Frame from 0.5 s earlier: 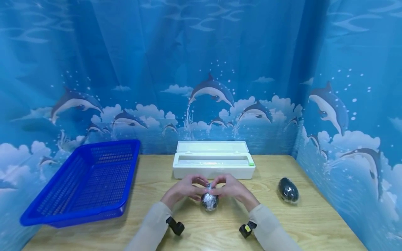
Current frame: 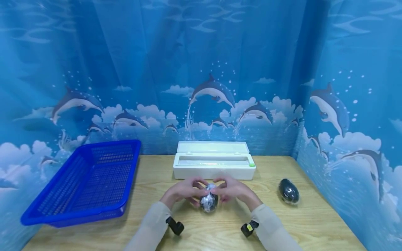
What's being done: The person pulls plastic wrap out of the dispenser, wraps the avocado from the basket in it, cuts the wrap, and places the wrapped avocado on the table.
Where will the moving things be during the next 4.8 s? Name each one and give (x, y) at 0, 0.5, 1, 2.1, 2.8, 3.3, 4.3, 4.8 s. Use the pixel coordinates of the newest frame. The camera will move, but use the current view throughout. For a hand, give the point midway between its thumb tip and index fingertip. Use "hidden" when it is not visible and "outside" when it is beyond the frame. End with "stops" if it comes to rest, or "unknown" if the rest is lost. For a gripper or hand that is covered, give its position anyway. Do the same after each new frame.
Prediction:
plastic-wrapped dark avocado: (209, 200) (212, 190) (211, 183) (214, 184) (229, 183) (243, 185) (263, 189) (268, 190)
left hand: (208, 190) (208, 182) (206, 179) (211, 178) (226, 179) (240, 180) (259, 185) (264, 185)
right hand: (211, 187) (211, 186) (209, 184) (214, 177) (230, 176) (245, 179) (268, 181) (273, 178)

